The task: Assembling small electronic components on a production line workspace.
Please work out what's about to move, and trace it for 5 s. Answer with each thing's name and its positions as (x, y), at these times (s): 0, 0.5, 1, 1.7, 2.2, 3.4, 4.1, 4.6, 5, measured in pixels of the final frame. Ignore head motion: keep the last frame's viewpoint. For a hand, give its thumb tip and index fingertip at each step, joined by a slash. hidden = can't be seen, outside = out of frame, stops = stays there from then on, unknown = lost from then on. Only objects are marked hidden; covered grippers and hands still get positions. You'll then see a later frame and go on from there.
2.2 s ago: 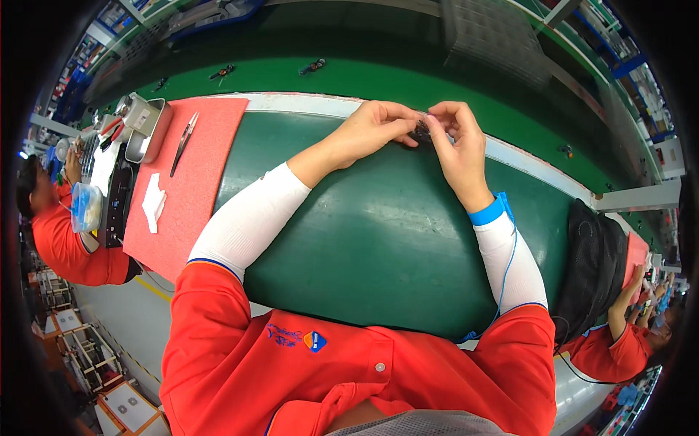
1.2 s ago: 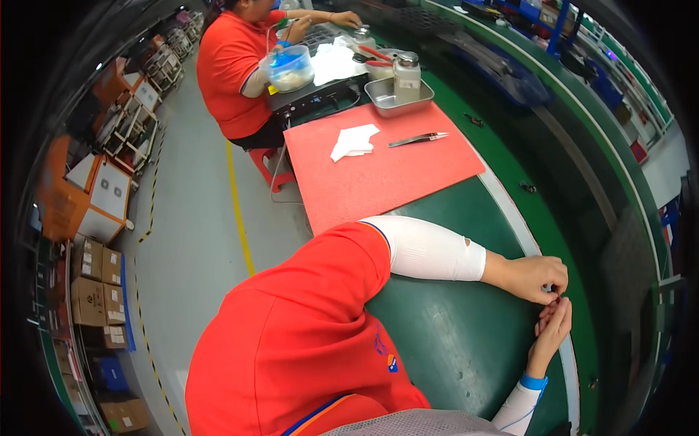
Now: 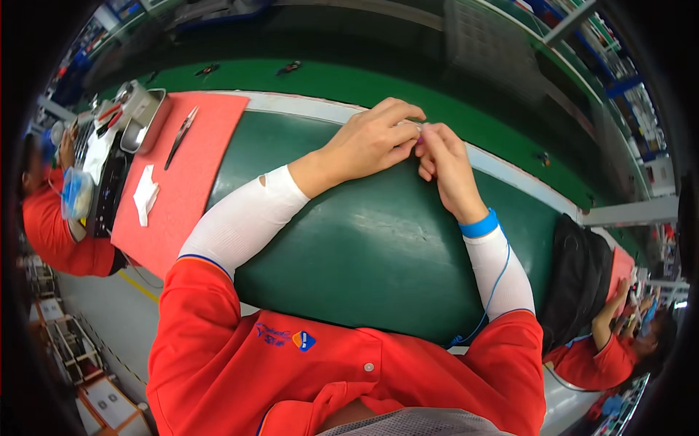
small black electronic component with purple tab: (421, 137) (417, 127) (420, 129) (419, 129) (420, 138) (424, 138) (357, 78) stops
small black electronic component with purple tab: (543, 159) (543, 159) (543, 159) (543, 159) (543, 159) (543, 159) (543, 159) (505, 130) (425, 138)
left hand: (412, 136)/(410, 134) (412, 128)/(417, 126) (412, 140)/(419, 128) (407, 134)/(412, 123) (410, 133)/(416, 125) (414, 140)/(414, 123) (343, 75)/(341, 61) (364, 82)/(369, 65) (410, 119)/(420, 115)
right hand: (424, 133)/(419, 135) (423, 133)/(425, 124) (428, 129)/(433, 125) (423, 130)/(422, 131) (421, 133)/(419, 135) (426, 126)/(422, 117) (433, 125)/(434, 121) (508, 131)/(512, 131) (427, 130)/(431, 123)

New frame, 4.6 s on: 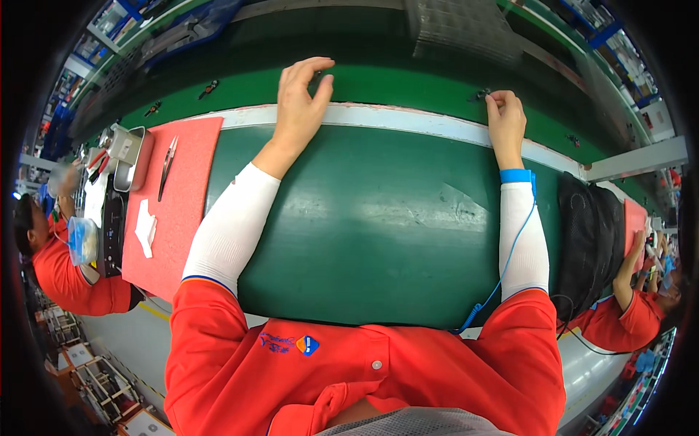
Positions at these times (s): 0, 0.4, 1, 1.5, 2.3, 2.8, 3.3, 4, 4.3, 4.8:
small black electronic component with purple tab: (483, 96) (377, 121) (388, 131) (377, 130) (386, 133) (394, 124) (389, 119) stops
left hand: (329, 78)/(330, 60) (380, 105)/(390, 98) (392, 119)/(398, 121) (387, 121)/(387, 122) (387, 123)/(389, 128) (387, 130)/(389, 126) (389, 124)/(393, 117) stops
right hand: (490, 97)/(495, 96) (401, 112)/(403, 104) (401, 116)/(402, 109) (401, 114)/(400, 116) (398, 123)/(396, 119) (401, 120)/(395, 125) (401, 123)/(401, 114) (407, 120)/(412, 115) (402, 118)/(402, 118) (398, 122)/(399, 121)

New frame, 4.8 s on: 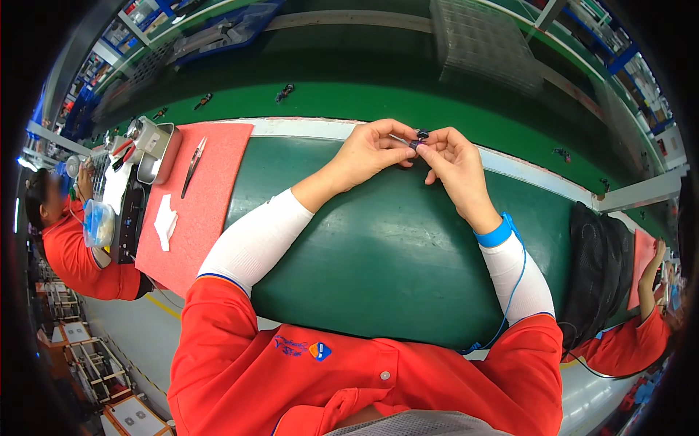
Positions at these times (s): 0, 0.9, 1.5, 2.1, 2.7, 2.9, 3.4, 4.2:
small black electronic component with purple tab: (418, 142) (420, 144) (416, 145) (415, 157) (419, 154) (418, 158) (399, 125) (300, 100)
left hand: (410, 149)/(417, 138) (413, 149)/(419, 139) (411, 146)/(416, 129) (416, 153)/(420, 137) (419, 152)/(418, 136) (418, 157)/(417, 139) (398, 133)/(395, 119) (422, 154)/(414, 160)
right hand: (421, 145)/(422, 144) (420, 147)/(423, 150) (424, 142)/(426, 135) (423, 142)/(417, 137) (421, 143)/(419, 136) (421, 145)/(418, 139) (430, 139)/(425, 138) (435, 147)/(434, 164)

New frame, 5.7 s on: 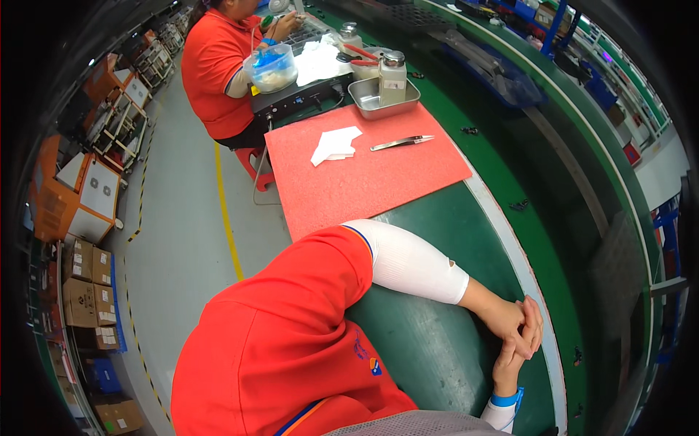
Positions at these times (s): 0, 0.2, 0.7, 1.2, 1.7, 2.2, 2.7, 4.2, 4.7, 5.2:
small black electronic component with purple tab: (577, 356) (577, 356) (577, 356) (577, 356) (577, 356) (577, 356) (577, 356) (577, 356) (577, 356) (568, 313)
left hand: (525, 360)/(524, 357) (526, 359)/(526, 356) (515, 366)/(532, 356) (516, 365)/(532, 357) (515, 366)/(531, 356) (520, 365)/(534, 356) (517, 365)/(532, 357) (516, 364)/(528, 358) (517, 353)/(549, 326) (530, 304)/(541, 299)
right hand: (510, 335)/(525, 304) (507, 334)/(526, 304) (496, 336)/(524, 304) (508, 335)/(524, 304) (495, 336)/(523, 305) (502, 336)/(524, 305) (500, 335)/(524, 304) (494, 334)/(521, 304) (489, 325)/(537, 295) (565, 315)/(569, 322)

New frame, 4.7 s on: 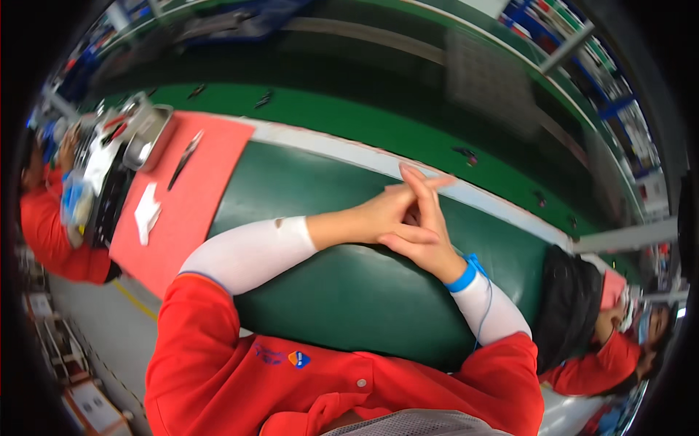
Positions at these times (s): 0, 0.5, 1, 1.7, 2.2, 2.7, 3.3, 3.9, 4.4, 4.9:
small black electronic component with purple tab: (466, 156) (467, 156) (422, 186) (424, 199) (428, 205) (425, 199) (427, 198) (438, 201) (444, 206) (444, 190)
left hand: (434, 238)/(450, 187) (412, 183)/(421, 169) (411, 169)/(418, 157) (413, 182)/(419, 185) (422, 190)/(422, 194) (409, 188)/(411, 185) (413, 186)/(417, 184) (418, 188)/(418, 184) (427, 192)/(428, 188) (437, 196)/(444, 186)
right hand: (383, 237)/(404, 173) (467, 159)/(478, 162) (423, 180)/(432, 174) (432, 189)/(436, 182) (432, 190)/(437, 184) (422, 179)/(410, 194) (425, 183)/(421, 191) (440, 186)/(439, 182) (439, 191)/(439, 186) (446, 189)/(450, 181)

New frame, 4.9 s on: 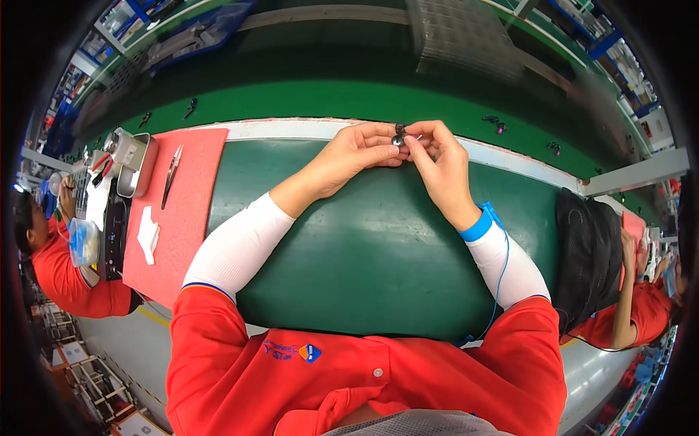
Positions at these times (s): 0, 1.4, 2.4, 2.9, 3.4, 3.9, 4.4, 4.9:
small black electronic component with purple tab: (400, 138) (397, 138) (394, 146) (395, 146) (329, 83) (291, 92) stops
small black electronic component with purple tab: (495, 124) (495, 124) (495, 124) (495, 124) (457, 111) (431, 115) (398, 146) (397, 156)
left hand: (397, 147)/(406, 137) (397, 152)/(400, 138) (394, 145)/(401, 131) (396, 151)/(398, 134) (325, 92)/(323, 85) (363, 103)/(364, 86) (390, 134)/(399, 134) (395, 143)/(397, 144)
right hand: (409, 139)/(411, 130) (405, 145)/(406, 145) (404, 142)/(405, 128) (402, 142)/(399, 130) (452, 118)/(464, 118) (440, 116)/(445, 114) (408, 134)/(413, 129) (405, 141)/(409, 136)

